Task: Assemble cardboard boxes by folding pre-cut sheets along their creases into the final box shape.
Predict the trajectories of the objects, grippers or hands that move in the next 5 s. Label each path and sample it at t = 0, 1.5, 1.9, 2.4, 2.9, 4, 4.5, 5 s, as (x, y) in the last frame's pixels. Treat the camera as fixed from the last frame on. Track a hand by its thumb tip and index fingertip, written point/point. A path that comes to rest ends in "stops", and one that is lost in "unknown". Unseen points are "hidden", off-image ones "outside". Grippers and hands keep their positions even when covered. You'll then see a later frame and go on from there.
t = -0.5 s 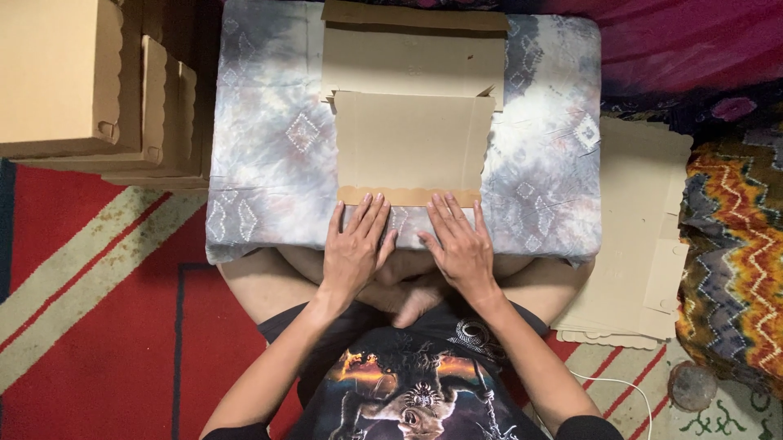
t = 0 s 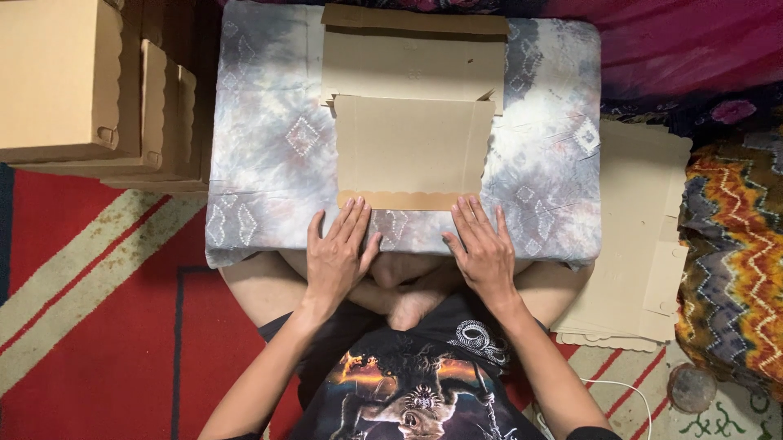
left hand: (380, 234)/(371, 207) (394, 227)/(393, 200) (373, 224)/(370, 198) (367, 228)/(361, 199) (400, 228)/(402, 199) (368, 225)/(363, 197) (375, 231)/(364, 196) (401, 226)/(404, 195)
right hand: (441, 234)/(451, 207) (412, 225)/(418, 203) (439, 226)/(448, 205) (446, 226)/(453, 206) (407, 225)/(410, 206) (447, 224)/(453, 205) (439, 218)/(443, 198) (403, 218)/(400, 199)

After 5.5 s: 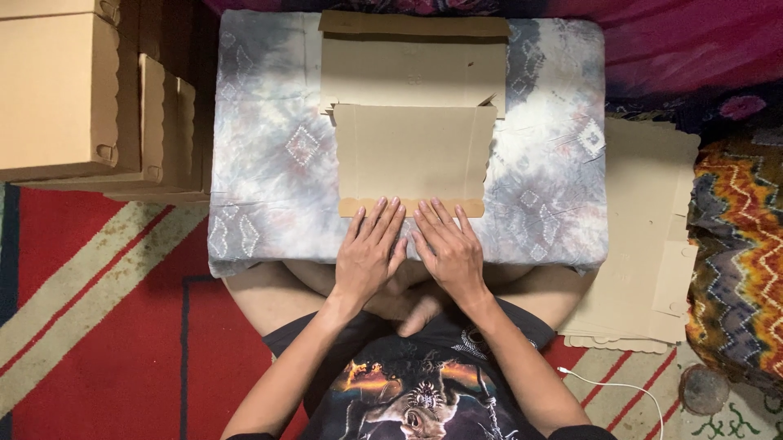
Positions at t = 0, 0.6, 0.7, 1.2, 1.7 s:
left hand: (406, 239)/(404, 207) (371, 238)/(361, 208) (369, 239)/(358, 208) (393, 251)/(388, 219) (404, 245)/(402, 214)
right hand: (412, 232)/(413, 212) (454, 232)/(458, 213) (457, 232)/(461, 213) (423, 237)/(426, 219) (402, 238)/(401, 219)

